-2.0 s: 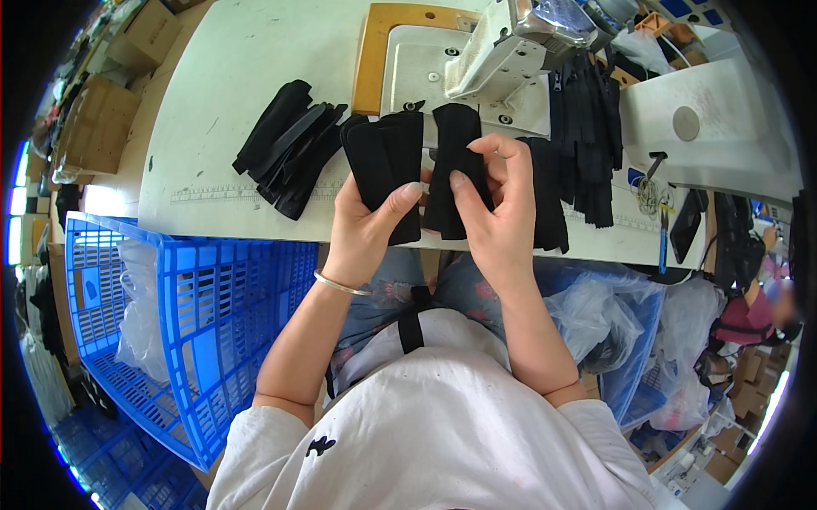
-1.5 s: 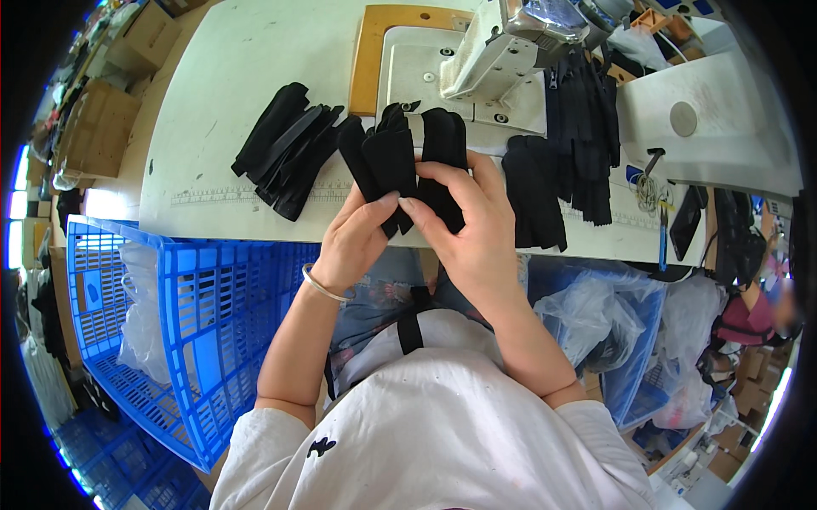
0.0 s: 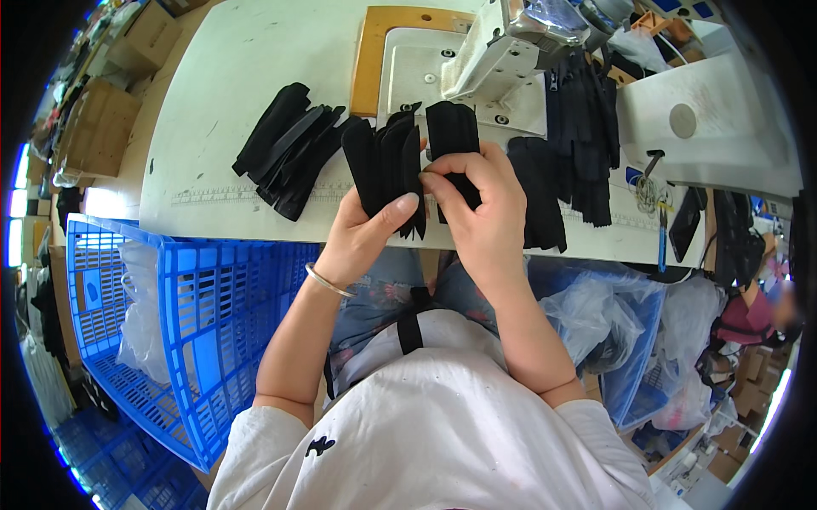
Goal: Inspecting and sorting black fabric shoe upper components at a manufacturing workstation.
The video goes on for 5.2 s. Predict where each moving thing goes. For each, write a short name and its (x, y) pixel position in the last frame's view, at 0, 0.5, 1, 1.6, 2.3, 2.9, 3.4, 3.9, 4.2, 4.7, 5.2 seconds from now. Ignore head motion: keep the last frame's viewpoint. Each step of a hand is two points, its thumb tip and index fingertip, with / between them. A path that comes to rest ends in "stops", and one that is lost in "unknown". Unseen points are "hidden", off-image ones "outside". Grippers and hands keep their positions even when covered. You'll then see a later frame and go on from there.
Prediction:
bundle of black fabric strips: (411, 163) (412, 167) (412, 166) (416, 166) (425, 162) (425, 157) (427, 156) (424, 158) (424, 159) (424, 158) (430, 156)
left hand: (408, 196)/(416, 168) (423, 201)/(417, 178) (424, 208)/(413, 179) (433, 212)/(415, 179) (397, 184)/(412, 169) (399, 182)/(411, 163) (391, 188)/(411, 167) (392, 179)/(409, 159) (400, 183)/(412, 172) (402, 184)/(408, 171) (408, 191)/(407, 168)
right hand: (428, 180)/(438, 171) (437, 181)/(440, 167) (437, 186)/(441, 174) (433, 188)/(437, 179) (428, 185)/(434, 167) (437, 174)/(429, 164) (405, 181)/(433, 169) (423, 173)/(436, 166) (431, 172)/(439, 163) (433, 174)/(433, 166) (420, 180)/(434, 170)

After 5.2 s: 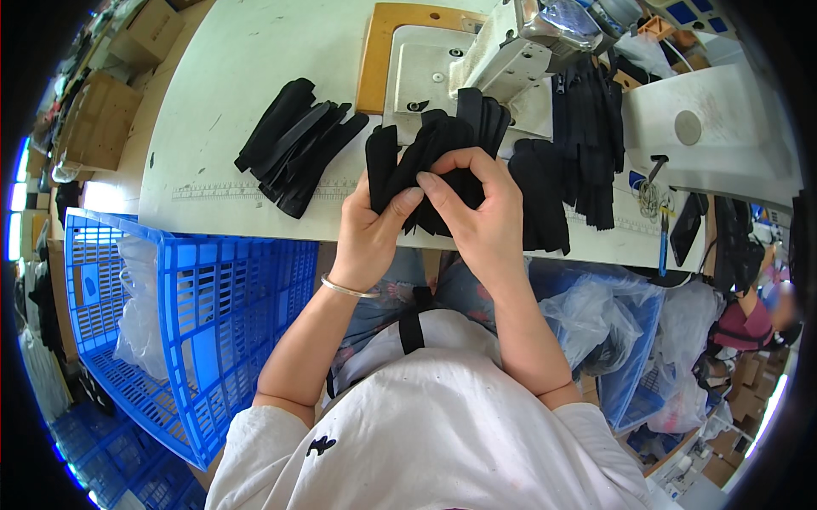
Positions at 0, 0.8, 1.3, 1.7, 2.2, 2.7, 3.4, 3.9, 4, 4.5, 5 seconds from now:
bundle of black fabric strips: (437, 156) (432, 155) (433, 157) (428, 156) (426, 154) (431, 153) (441, 156) (437, 164) (436, 164) (452, 163) (444, 163)
left hand: (413, 190)/(413, 167) (397, 181)/(415, 181) (400, 183)/(416, 183) (398, 176)/(415, 169) (403, 184)/(411, 167) (409, 186)/(413, 168) (403, 176)/(415, 153) (381, 174)/(410, 148) (394, 179)/(413, 146) (387, 175)/(409, 155) (376, 167)/(412, 161)
right hand: (427, 180)/(440, 170) (412, 180)/(438, 167) (415, 181)/(442, 170) (439, 170)/(450, 161) (435, 165)/(442, 154) (437, 158)/(452, 148) (441, 160)/(466, 148) (434, 182)/(427, 169) (421, 183)/(424, 168) (447, 166)/(458, 166) (435, 168)/(445, 163)

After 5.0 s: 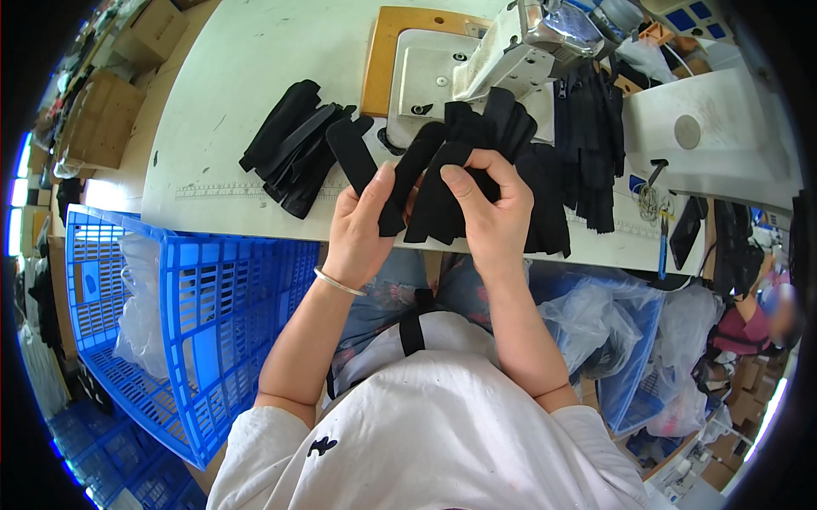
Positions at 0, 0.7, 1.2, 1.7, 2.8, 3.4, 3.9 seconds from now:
bundle of black fabric strips: (449, 166) (454, 163) (458, 172) (450, 171) (443, 177) (149, 153) (203, 158)
left hand: (382, 168)/(417, 163) (401, 178)/(423, 164) (369, 165)/(418, 145) (411, 189)/(436, 164) (407, 205)/(421, 173) (159, 145)/(183, 155) (204, 142)/(185, 153)
right hand: (441, 170)/(450, 165) (431, 175)/(450, 165) (455, 194)/(473, 178) (456, 167)/(474, 158) (458, 174)/(479, 118) (169, 190)/(172, 121) (258, 291)/(243, 269)

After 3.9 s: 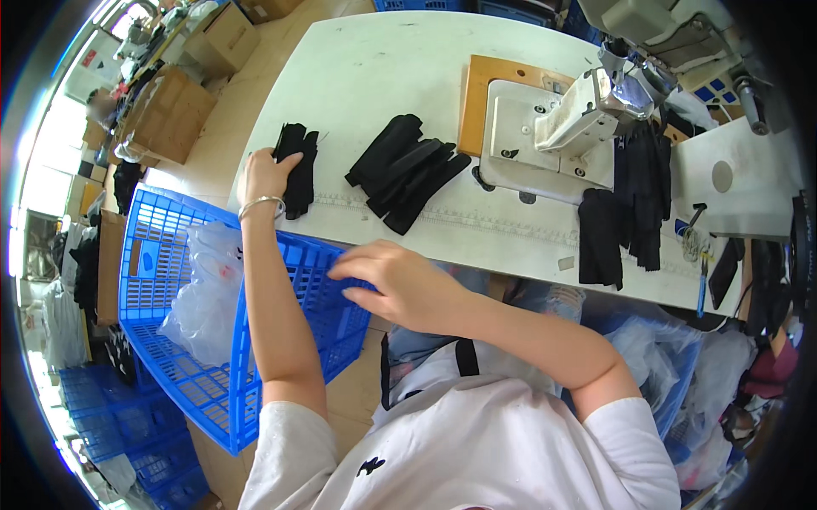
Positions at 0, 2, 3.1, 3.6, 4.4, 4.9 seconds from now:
bundle of black fabric strips: hidden (497, 230) (516, 230) (532, 230) (542, 218) (542, 215)
left hand: (297, 155)/(274, 162) (501, 237)/(498, 229) (532, 233)/(533, 215) (545, 249)/(530, 214) (529, 233)/(523, 188) (536, 236)/(527, 196)
right hand: (351, 293)/(338, 272) (533, 252)/(518, 244) (534, 206)/(536, 181) (531, 210)/(534, 162) (533, 190)/(547, 155) (541, 184)/(540, 155)

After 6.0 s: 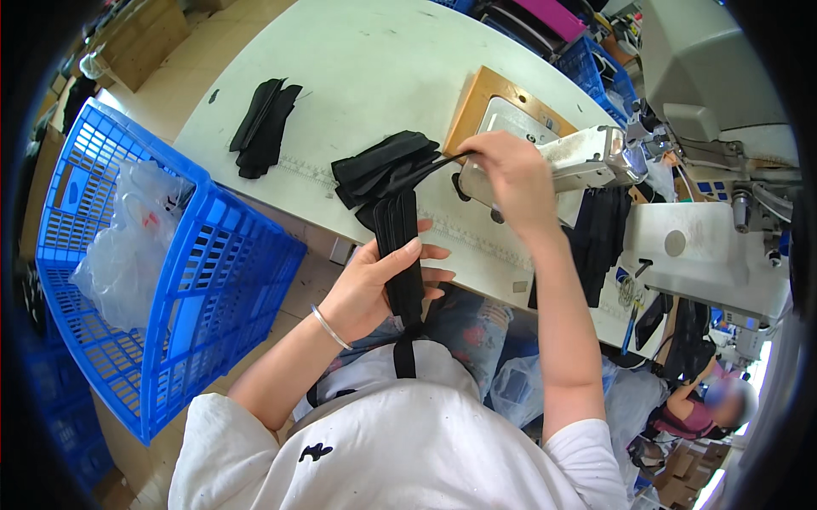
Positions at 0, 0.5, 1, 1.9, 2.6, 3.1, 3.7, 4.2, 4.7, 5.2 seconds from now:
bundle of black fabric strips: (401, 255) (464, 252) (478, 242) (491, 252) stops
left hand: (415, 237)/(427, 225) (492, 251)/(497, 235) (495, 257)/(495, 246) (501, 277)/(493, 251) (501, 281)/(492, 250) (503, 283)/(492, 252) stops
right hand: (476, 160)/(466, 153) (502, 226)/(500, 199) (501, 243)/(510, 232) (505, 252)/(513, 245) (516, 249)/(522, 241) (517, 249)/(524, 242) (498, 253)/(511, 245) (508, 253)/(518, 244) (505, 250)/(514, 242) (501, 251)/(508, 243)

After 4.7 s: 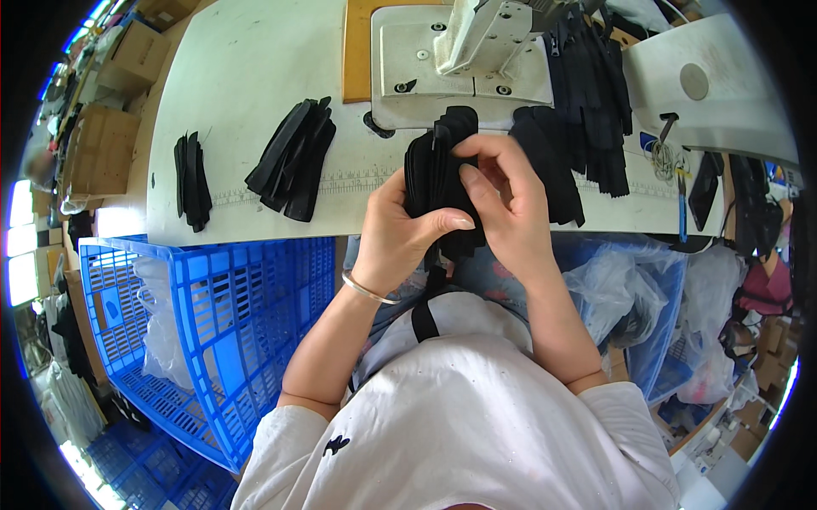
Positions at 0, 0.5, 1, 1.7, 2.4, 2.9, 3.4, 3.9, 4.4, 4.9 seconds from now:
bundle of black fabric strips: (443, 178) (443, 179) (446, 181) (451, 183) (449, 180) (449, 179) (450, 177) (454, 181) (405, 190) (339, 251)
left hand: (473, 219)/(448, 180) (473, 217)/(449, 177) (475, 221)/(450, 174) (482, 228)/(453, 168) (483, 231)/(447, 156) (480, 227)/(446, 160) (474, 222)/(446, 155) (488, 223)/(445, 155) (425, 190)/(427, 161) (357, 257)/(366, 228)
right hand: (454, 176)/(464, 160) (452, 178)/(457, 165) (454, 178)/(457, 162) (439, 198)/(458, 177) (443, 195)/(460, 177) (444, 194)/(455, 176) (445, 187)/(451, 168) (444, 185)/(455, 161) (410, 141)/(398, 144) (305, 137)/(295, 123)

